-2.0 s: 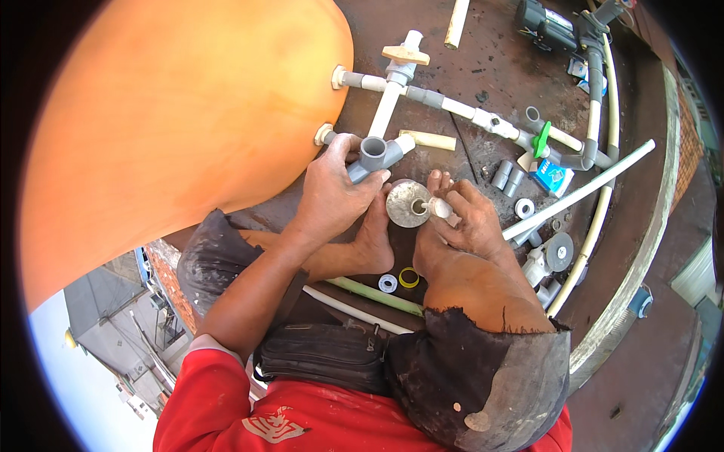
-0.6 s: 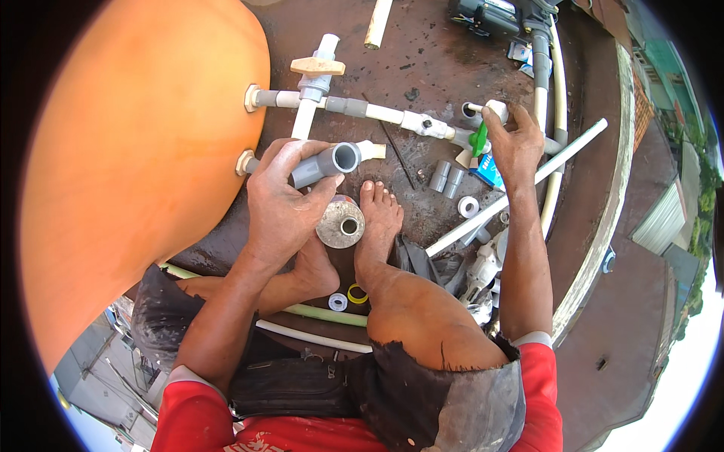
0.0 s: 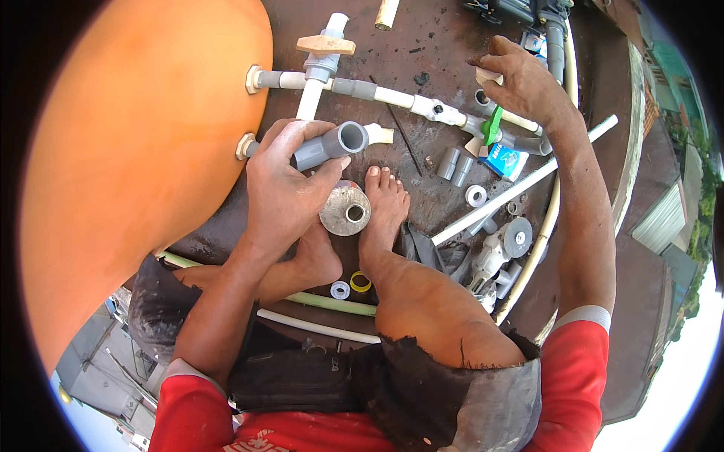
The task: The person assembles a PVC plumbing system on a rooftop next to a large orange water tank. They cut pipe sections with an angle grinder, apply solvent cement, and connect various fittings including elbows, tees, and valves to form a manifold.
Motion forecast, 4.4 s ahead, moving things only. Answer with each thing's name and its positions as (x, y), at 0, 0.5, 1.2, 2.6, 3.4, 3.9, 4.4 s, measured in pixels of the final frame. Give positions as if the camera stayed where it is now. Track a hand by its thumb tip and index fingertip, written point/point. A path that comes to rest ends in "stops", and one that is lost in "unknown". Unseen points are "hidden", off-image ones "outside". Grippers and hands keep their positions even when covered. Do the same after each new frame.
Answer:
grey PVC tee with white pipe stub: (336, 145) (338, 145) (335, 144) (316, 131) (331, 122) (482, 72) (512, 87)
white cement can cap with applicator: (489, 75) (503, 96) (524, 84) (530, 126) (502, 81) (397, 198) (348, 219)
left hand: (337, 159)/(330, 132) (344, 162)/(333, 136) (337, 156)/(334, 129) (322, 146)/(311, 115) (337, 139)/(332, 107) (473, 77)/(487, 64) (492, 72)/(513, 77)
right hand: (487, 79)/(480, 63) (503, 101)/(507, 80) (521, 81)/(524, 75) (523, 131)/(537, 125) (499, 87)/(502, 67) (399, 213)/(397, 185) (357, 227)/(354, 214)

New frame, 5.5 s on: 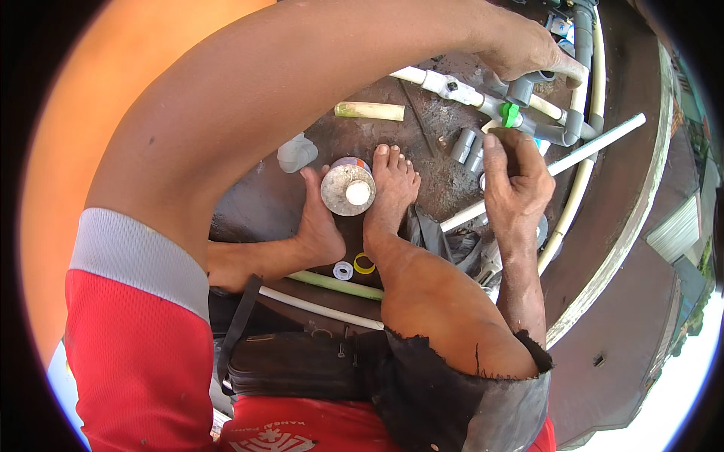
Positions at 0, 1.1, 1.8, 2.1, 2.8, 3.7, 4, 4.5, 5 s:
grey PVC tee with white pipe stub: (523, 86) (521, 85) (517, 77) (516, 77) (514, 73) (526, 82) stops
left hand: (512, 62)/(553, 71) (510, 50)/(504, 69) (488, 35)/(485, 64) (485, 35)/(481, 62) (486, 35)/(483, 67) (486, 26)/(475, 47) (384, 113)/(381, 114) (297, 230)/(295, 220) (231, 234)/(227, 236)
right hand: (482, 143)/(494, 132) (515, 70)/(541, 83) (500, 68)/(515, 62) (502, 65)/(515, 60) (497, 66)/(518, 60) (538, 88)/(551, 97) (479, 214)/(486, 222) (443, 277)/(447, 284) (513, 295)/(512, 296)

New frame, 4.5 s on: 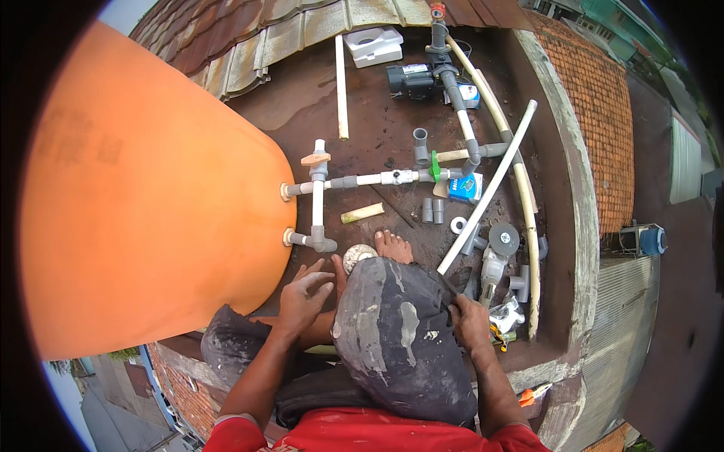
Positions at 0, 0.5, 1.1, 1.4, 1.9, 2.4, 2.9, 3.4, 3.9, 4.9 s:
grey PVC tee fitting: (474, 241) (474, 241) (474, 241) (477, 237) (476, 244) (420, 148) (392, 105) (350, 128) (303, 125) (368, 123)
left hand: (328, 284)/(327, 281) (286, 291)/(283, 295) (290, 269)/(285, 269) (313, 263)/(309, 264) (332, 250)/(336, 252) (401, 142)/(408, 152) (405, 111)/(393, 121) (317, 80)/(320, 97) (284, 95)/(309, 115) (361, 82)/(357, 111)
right hand: (451, 304)/(458, 308) (520, 294)/(523, 296) (514, 285)/(513, 278) (464, 251)/(470, 250) (485, 253)/(481, 247) (440, 155)/(428, 157) (404, 128)/(414, 123) (360, 148)/(377, 132) (304, 151)/(333, 131) (415, 159)/(414, 168)

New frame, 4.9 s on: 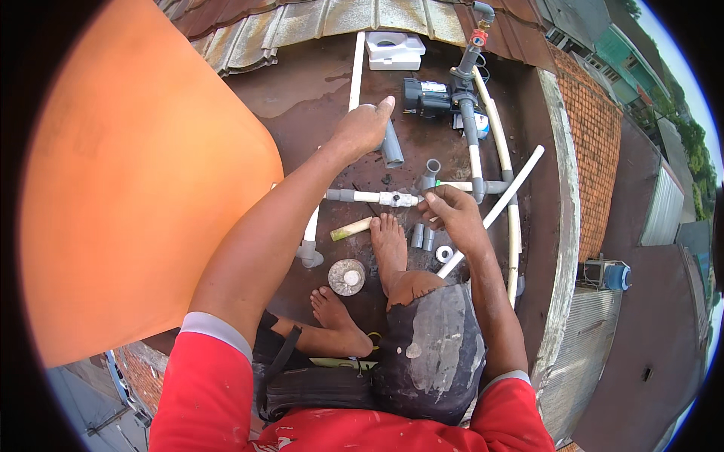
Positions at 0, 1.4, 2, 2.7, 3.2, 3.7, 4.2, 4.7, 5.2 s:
grey PVC tee fitting: (389, 142) (423, 270) (421, 247) (435, 256) stops
grey PVC elbow fitting: (520, 283) (520, 283) (520, 283) (521, 289) (519, 278) (443, 356) (402, 354) (477, 319) (499, 270)
black plastic bag: (421, 324) (421, 324) (421, 324) (421, 324) (421, 324) (416, 326) (386, 329) (441, 318) (464, 256)
left hand: (393, 96)/(377, 123) (415, 272)/(412, 266) (408, 250)/(412, 237) (403, 251)/(414, 234) (340, 276)/(341, 264) (390, 342)/(395, 332) (370, 330)/(367, 321) (357, 307)/(359, 289) (447, 254)/(447, 247)
right hand: (430, 192)/(424, 199) (425, 282)/(432, 282) (469, 311)/(470, 313) (519, 293)/(520, 293) (520, 285)/(524, 286) (443, 360)/(446, 342) (400, 350)/(399, 342) (464, 315)/(463, 310) (488, 273)/(492, 257)

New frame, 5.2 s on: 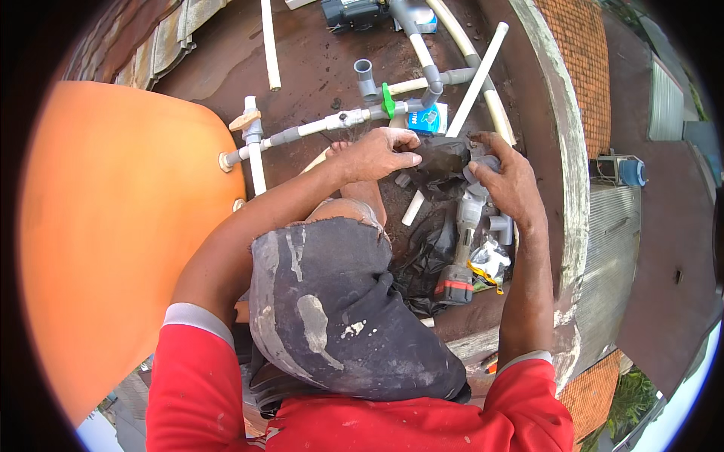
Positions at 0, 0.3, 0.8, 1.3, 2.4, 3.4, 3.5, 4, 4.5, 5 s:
grey PVC elbow fitting: (484, 167) (496, 171) (518, 178) (542, 187) (368, 40) (367, 47) (367, 48) (367, 49) (366, 47) (327, 99)
black plastic bag: (439, 160) (445, 166) (445, 187) (513, 134) (504, 118) stops
left hand: (418, 163)/(419, 156) (425, 152)/(427, 142) (400, 169)/(443, 150) (467, 94)/(512, 57) (364, 78)/(360, 63) (375, 79)/(364, 63) (374, 80)/(364, 64) (369, 81)/(364, 62) (367, 83)/(362, 60) (330, 105)/(343, 109)
right hand: (473, 174)/(475, 154) (462, 238)/(466, 215) (453, 263)/(471, 236) (532, 195)/(558, 158) (364, 55)/(388, 25) (361, 66)/(389, 36) (361, 68)/(389, 37) (363, 71)/(390, 38) (364, 68)/(392, 37) (360, 124)/(367, 78)

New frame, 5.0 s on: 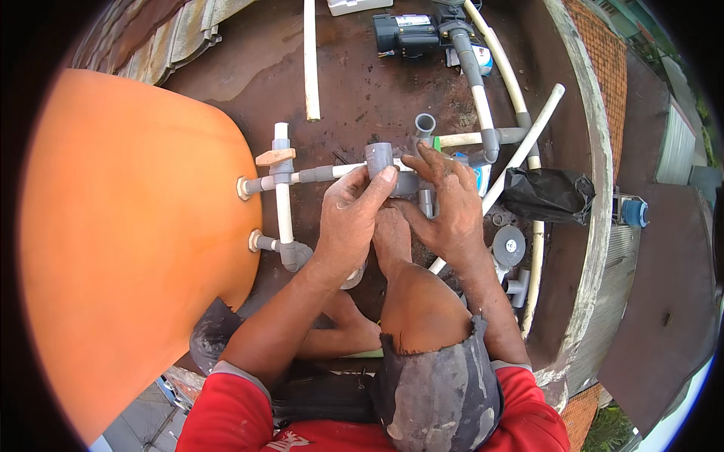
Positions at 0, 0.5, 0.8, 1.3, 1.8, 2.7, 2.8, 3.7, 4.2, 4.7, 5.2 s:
grey PVC elbow fitting: (386, 171) (330, 217) (305, 218) (367, 114) (462, 60) (442, 108) stops
left hand: (384, 172)/(393, 172) (332, 216)/(335, 210) (303, 215)/(310, 204) (374, 116)/(372, 110) (239, 86)/(267, 89) (327, 97)/(330, 94) (327, 95)/(328, 93) (249, 130)/(267, 123) (243, 128)/(262, 123) (239, 128)/(259, 122) (211, 109)/(227, 138)
right hand: (412, 195)/(434, 151) (456, 241)/(460, 236) (468, 244)/(472, 247) (439, 216)/(454, 128) (456, 93)/(466, 70) (429, 130)/(450, 111) (430, 128)/(451, 111) (427, 129)/(451, 110) (427, 133)/(451, 110) (426, 133)/(455, 108) (421, 133)/(459, 104)

